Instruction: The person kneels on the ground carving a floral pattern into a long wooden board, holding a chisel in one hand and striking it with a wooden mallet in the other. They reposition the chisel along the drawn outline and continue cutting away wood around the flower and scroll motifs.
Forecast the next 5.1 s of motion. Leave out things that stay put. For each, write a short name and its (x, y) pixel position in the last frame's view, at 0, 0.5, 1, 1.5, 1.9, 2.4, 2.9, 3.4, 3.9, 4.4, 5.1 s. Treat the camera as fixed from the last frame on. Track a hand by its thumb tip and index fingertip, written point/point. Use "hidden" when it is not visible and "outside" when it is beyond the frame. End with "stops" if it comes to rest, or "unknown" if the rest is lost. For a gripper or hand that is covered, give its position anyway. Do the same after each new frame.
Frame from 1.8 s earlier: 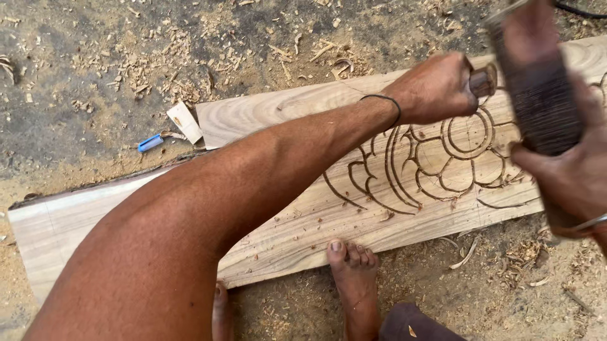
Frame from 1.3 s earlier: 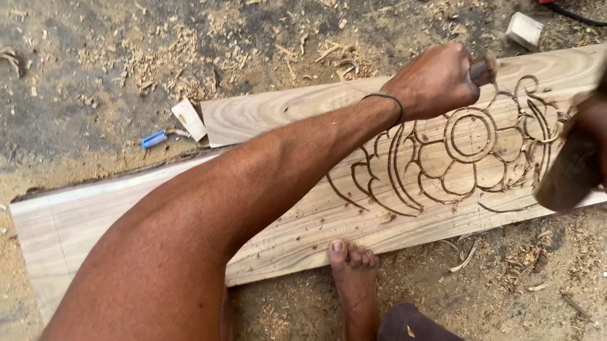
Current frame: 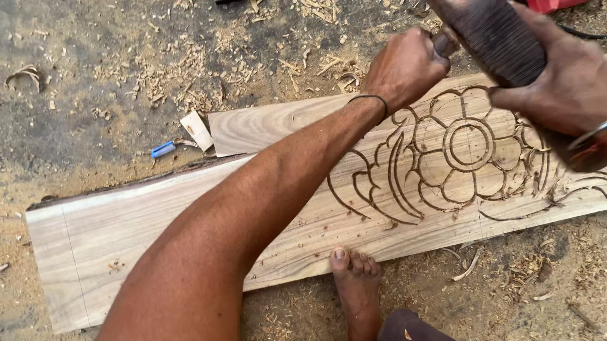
wooden-handled chisel: (442, 44) (427, 31) (417, 22) (394, 15) (387, 16) (382, 16) (380, 17) (381, 16) (427, 40) (434, 42) (410, 26)
dark wooden mallet: (503, 47) (557, 39) (521, 72) (470, 17) (461, 10) (586, 49) outside outside (595, 70) (569, 78) (527, 78)
left hand: (429, 62)/(427, 55) (419, 50)/(414, 49) (406, 37)/(403, 39) (388, 32)/(384, 27) (386, 28)/(382, 37) (386, 30)/(382, 36) (386, 27)/(383, 37) (389, 26)/(382, 36) (435, 62)/(425, 53) (441, 61)/(431, 51) (409, 41)/(405, 29)
right hand: (340, 260)/(346, 256) (338, 261)/(344, 256) (340, 268)/(346, 258) (341, 264)/(346, 257) (339, 262)/(345, 255) (334, 268)/(341, 262) (331, 269)/(338, 260) (332, 270)/(338, 262) (341, 266)/(347, 257) (348, 266)/(353, 260) (346, 241)/(355, 235)

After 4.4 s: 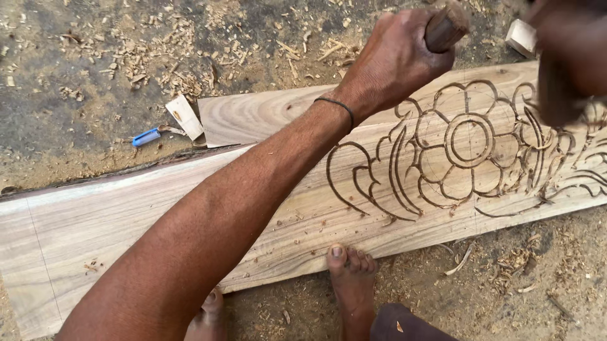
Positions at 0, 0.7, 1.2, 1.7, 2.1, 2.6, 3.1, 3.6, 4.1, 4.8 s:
wooden-handled chisel: (443, 30) (417, 12) (392, 5) (371, 2) (349, 6) (336, 11) (312, 9) (294, 8) outside (301, 17)
dark wooden mallet: (564, 76) (530, 74) (477, 1) (540, 35) (513, 36) outside outside outside (423, 68) (406, 155)
left hand: (449, 51)/(439, 40) (416, 28)/(412, 14) (395, 24)/(388, 18) (379, 18)/(371, 12) (366, 17)/(355, 14) (353, 18)/(341, 20) (328, 12)/(316, 16) (312, 18)/(301, 23) outside (344, 15)/(319, 29)
right hand: (337, 258)/(342, 252) (339, 234)/(348, 228) (475, 47)/(502, 13) (479, 28)/outside (459, 17)/outside (443, 24)/outside (421, 15)/outside (410, 24)/outside (408, 110)/(440, 34) (392, 181)/(418, 136)

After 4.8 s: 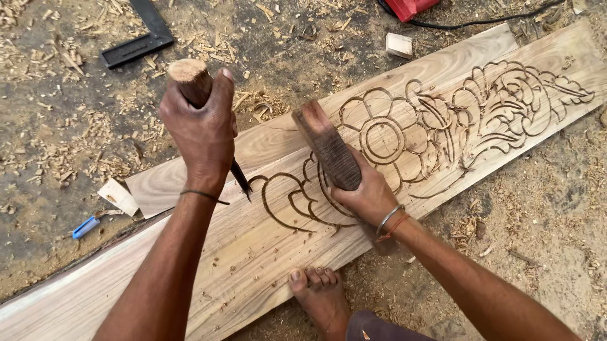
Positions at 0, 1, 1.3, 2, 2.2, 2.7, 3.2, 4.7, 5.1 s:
wooden-handled chisel: (193, 85) (199, 94) (314, 158) (296, 217) (291, 216) (284, 218) (281, 212) (292, 201) (294, 197)
dark wooden mallet: (339, 166) (349, 150) (358, 154) (351, 152) (352, 151) (418, 292) (384, 280) (463, 282) (418, 255)
left hand: (227, 75)/(216, 89) (228, 78)/(223, 82) (324, 168)/(321, 145) (336, 268)/(348, 246) (347, 269)/(338, 247) (336, 263)/(336, 251) (334, 257)/(330, 243) (357, 228)/(346, 223) (356, 217)/(342, 218)
right hand: (333, 193)/(344, 146) (335, 172)/(344, 154) (339, 181)/(353, 158) (338, 180)/(351, 161) (341, 180)/(352, 161) (390, 303)/(388, 254) (375, 307)/(381, 257) (382, 290)/(391, 256) (377, 283)/(385, 260)

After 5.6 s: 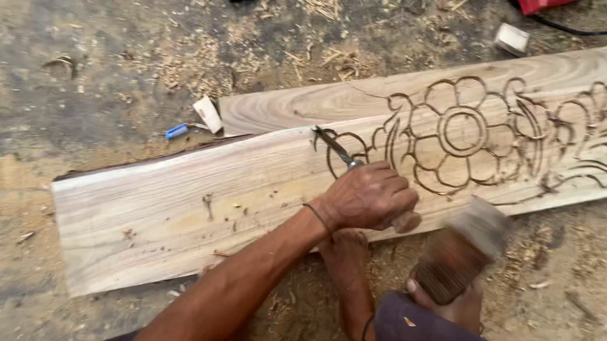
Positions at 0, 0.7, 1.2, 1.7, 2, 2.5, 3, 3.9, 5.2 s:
wooden-handled chisel: (355, 167) (358, 161) (359, 155) (364, 149) (366, 143) (446, 154) (460, 152) (464, 112) (459, 72)
dark wooden mallet: (457, 256) (504, 271) (449, 228) (500, 224) (466, 200) (529, 190) (529, 217) (546, 148) (519, 86)
left hand: (418, 208)/(400, 201) (423, 195)/(408, 189) (433, 176)/(419, 174) (438, 171)/(424, 166) (440, 155)/(427, 155) (426, 179)/(426, 172) (435, 168)/(430, 168) (442, 127)/(445, 125) (439, 97)/(436, 95)
right hand: (408, 276)/(418, 264) (414, 274)/(423, 259) (424, 259)/(437, 239) (442, 249)/(445, 233) (430, 237)/(430, 233) (470, 219)/(480, 211) (465, 204)/(541, 166) (500, 179)/(529, 162) (338, 236)/(343, 223)

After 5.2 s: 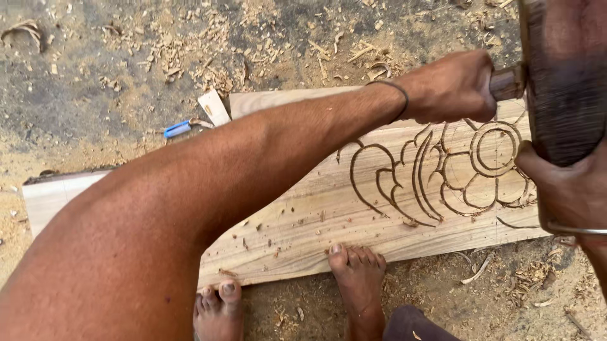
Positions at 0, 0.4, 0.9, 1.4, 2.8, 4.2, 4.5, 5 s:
wooden-handled chisel: (505, 83) (500, 63) (495, 46) (464, 6) outside outside outside outside
dark wooden mallet: (566, 104) (566, 78) (594, 145) (547, 20) (569, 21) outside outside outside
left hand: (477, 108)/(473, 105) (475, 81)/(471, 81) (467, 69)/(465, 69) (449, 34)/(446, 32) (415, 6)/outside outside outside outside
right hand: (344, 241)/(352, 231) (341, 256)/(348, 256) (339, 254)/(345, 254) (340, 249)/(346, 252) (346, 253)/(351, 255) (357, 255)/(359, 251) (356, 254)/(361, 249) (356, 252)/(356, 247)

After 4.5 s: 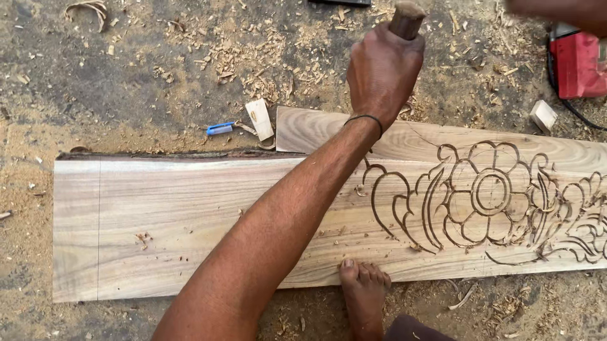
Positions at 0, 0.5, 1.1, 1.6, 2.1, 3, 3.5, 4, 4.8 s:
wooden-handled chisel: (405, 23) (398, 27) (379, 30) (371, 35) (357, 46) (338, 61) (308, 42) (379, 42) (359, 92)
dark wooden mallet: (579, 48) (561, 61) (597, 22) (560, 64) (385, 8) (376, 22) (442, 47) (461, 161) (378, 229)
left hand: (413, 40)/(402, 44) (409, 37)/(395, 39) (394, 39)/(381, 44) (383, 38)/(368, 44) (376, 46)/(362, 55) (361, 51)/(348, 65) (341, 29)/(336, 55) (423, 48)/(403, 55) (397, 60)/(374, 79)
right hand: (345, 272)/(351, 268) (344, 270)/(346, 266) (343, 264)/(348, 263) (343, 262)/(347, 263) (342, 264)/(346, 263) (339, 268)/(341, 263) (335, 274)/(336, 271) (349, 248)/(357, 241) (373, 265)/(395, 215)

